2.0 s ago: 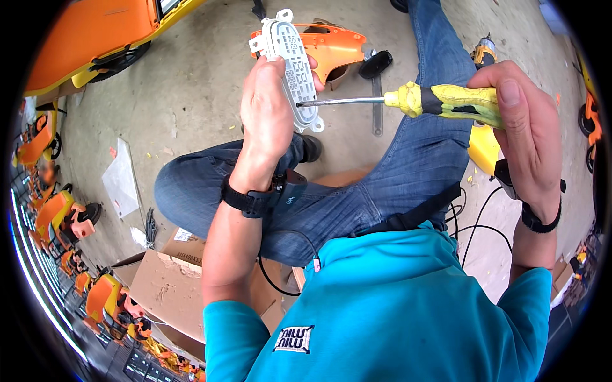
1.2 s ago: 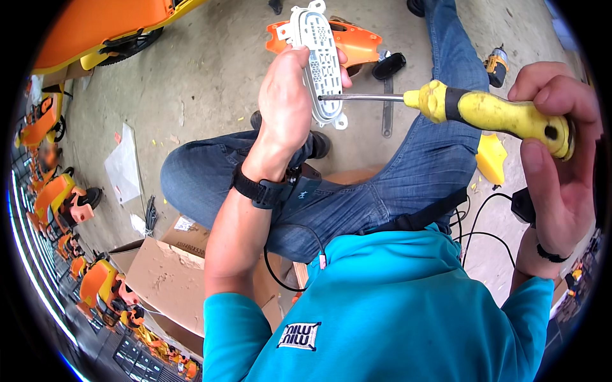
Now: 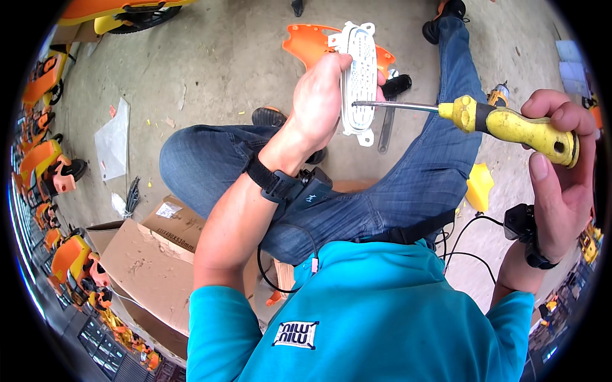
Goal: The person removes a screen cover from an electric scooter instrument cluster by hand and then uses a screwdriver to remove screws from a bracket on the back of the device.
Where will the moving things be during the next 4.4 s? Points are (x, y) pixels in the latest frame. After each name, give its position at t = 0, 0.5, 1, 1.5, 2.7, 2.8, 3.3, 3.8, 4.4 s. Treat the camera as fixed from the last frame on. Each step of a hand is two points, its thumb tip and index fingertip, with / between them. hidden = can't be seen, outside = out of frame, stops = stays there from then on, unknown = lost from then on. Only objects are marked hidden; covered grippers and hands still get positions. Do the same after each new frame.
white instrument cluster housing: (353, 83) (351, 80) (335, 59) (337, 57) (326, 59) (324, 57) (315, 53) stops
oval display circuit board: (361, 79) (358, 77) (344, 60) (345, 59) (330, 57) (329, 56) (320, 51) (323, 52) (324, 54)
yellow and black screwdriver: (483, 117) (543, 142) (399, 104) (386, 105) (399, 121) (401, 118) (448, 53) (500, 110) (479, 104)
small black screw: (354, 104) (353, 103) (345, 93) (348, 94) hidden hidden hidden hidden hidden
small black screw: hidden hidden hidden hidden (347, 91) (346, 90) (339, 81) (345, 83) (346, 85)
left hand: (340, 55)/(379, 63) (335, 52)/(376, 57) (317, 43)/(355, 51) (324, 47)/(354, 46) (300, 35)/(354, 30) (298, 34)/(353, 29) (283, 30)/(342, 18) (290, 33)/(343, 19) (290, 36)/(342, 21)
right hand: (537, 165)/(549, 117) (580, 162)/(588, 115) (363, 103)/(369, 89) (359, 103)/(365, 94) (404, 93)/(403, 96) (407, 89)/(405, 93) (472, 32)/(465, 36) (563, 139)/(558, 102) (543, 134)/(543, 97)

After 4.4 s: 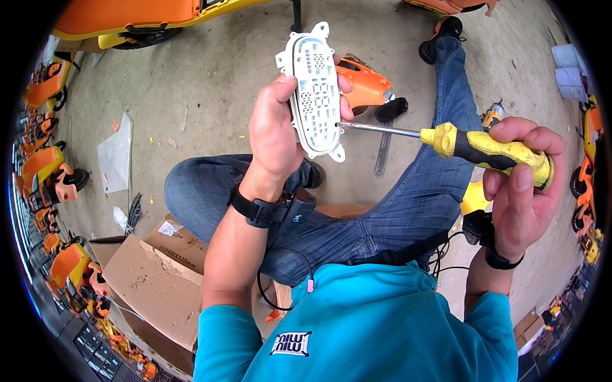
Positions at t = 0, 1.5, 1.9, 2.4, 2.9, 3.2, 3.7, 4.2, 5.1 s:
white instrument cluster housing: (312, 94) (339, 113) (333, 105) (329, 110) (330, 105) (329, 107) (327, 107) (326, 104) (332, 109)
oval display circuit board: (317, 94) (345, 117) (340, 110) (335, 113) (337, 109) (336, 111) (334, 111) (333, 109) (338, 112)
yellow and black screwdriver: (461, 144) (448, 158) (450, 164) (438, 175) (449, 161) (450, 162) (446, 166) (450, 158) (456, 152)
small black screw: (338, 124) (353, 146) (353, 140) (350, 144) (353, 140) (355, 140) (350, 140) (349, 138) (357, 143)
left hand: (284, 78)/(335, 59) (334, 104)/(356, 107) (324, 92)/(355, 96) (318, 93)/(350, 100) (319, 92)/(348, 91) (321, 92)/(351, 94) (314, 92)/(347, 91) (313, 90)/(346, 91) (322, 97)/(352, 91)
right hand: (523, 171)/(528, 131) (482, 183)/(486, 160) (479, 199)/(480, 163) (465, 203)/(458, 176) (485, 165)/(480, 172) (479, 188)/(484, 159) (474, 189)/(477, 165) (482, 177)/(489, 166) (484, 182)/(494, 146)

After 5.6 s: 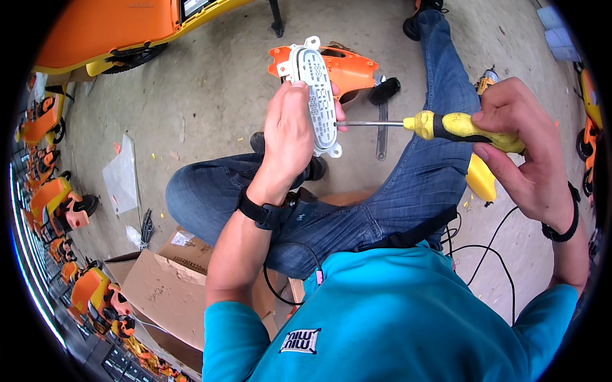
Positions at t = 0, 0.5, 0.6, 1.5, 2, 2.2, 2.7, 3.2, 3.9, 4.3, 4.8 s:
white instrument cluster housing: (313, 97) (307, 95) (311, 95) (311, 97) (311, 96) (312, 95) (313, 96) (312, 99) (305, 92) (300, 89) (302, 88)
oval display circuit board: (319, 98) (313, 96) (318, 96) (318, 97) (318, 97) (319, 96) (318, 96) (316, 98) (311, 92) stops
yellow and black screwdriver: (440, 125) (440, 120) (444, 117) (441, 114) (443, 112) (445, 107) (448, 101) (460, 104) (450, 102) (377, 116) (370, 119)
left hand: (299, 85)/(330, 77) (291, 84)/(324, 73) (296, 84)/(329, 74) (297, 84)/(330, 77) (296, 84)/(329, 77) (295, 77)/(333, 83) (294, 79)/(334, 77) (289, 78)/(337, 63) (281, 76)/(328, 59) (273, 76)/(318, 55) (275, 77)/(320, 58)
right hand: (479, 150)/(482, 120) (482, 145)/(481, 115) (483, 147)/(484, 102) (494, 116)/(485, 88) (492, 109)/(484, 85) (501, 128)/(497, 87) (509, 122)/(507, 76) (523, 135)/(528, 87) (410, 100)/(413, 87) (344, 125)/(345, 107) (340, 121)/(347, 114)

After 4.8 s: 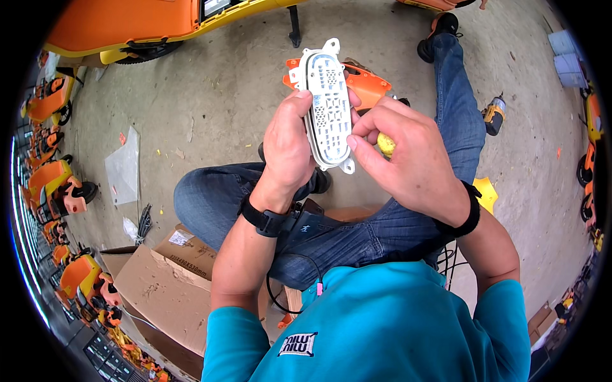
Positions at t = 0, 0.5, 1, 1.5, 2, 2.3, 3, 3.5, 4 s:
white instrument cluster housing: (323, 107) (316, 109) (305, 105) (310, 98) (310, 95) (316, 93) (326, 94) (324, 89) (321, 89)
oval display circuit board: (329, 108) (324, 107) (313, 103) (323, 96) (323, 92) (330, 91) (346, 81) (365, 76) (387, 74)
yellow and black screwdriver: (386, 144) (422, 119) (400, 137) (406, 119) (371, 122) (376, 122) (394, 158) (390, 160) (390, 163)
left hand: (298, 93)/(343, 78) (293, 91)/(337, 76) (276, 87)/(327, 67) (292, 85)/(328, 74) (295, 86)/(322, 74) (306, 84)/(329, 72) (320, 76)/(337, 76) (316, 79)/(332, 69) (310, 82)/(330, 65)
right hand: (358, 143)/(365, 137) (389, 108)/(390, 109) (398, 110)/(400, 114) (402, 84)/(404, 88) (330, 134)/(344, 101) (334, 129)/(339, 112) (370, 103)/(354, 102) (401, 96)/(362, 100) (424, 103)/(366, 101)

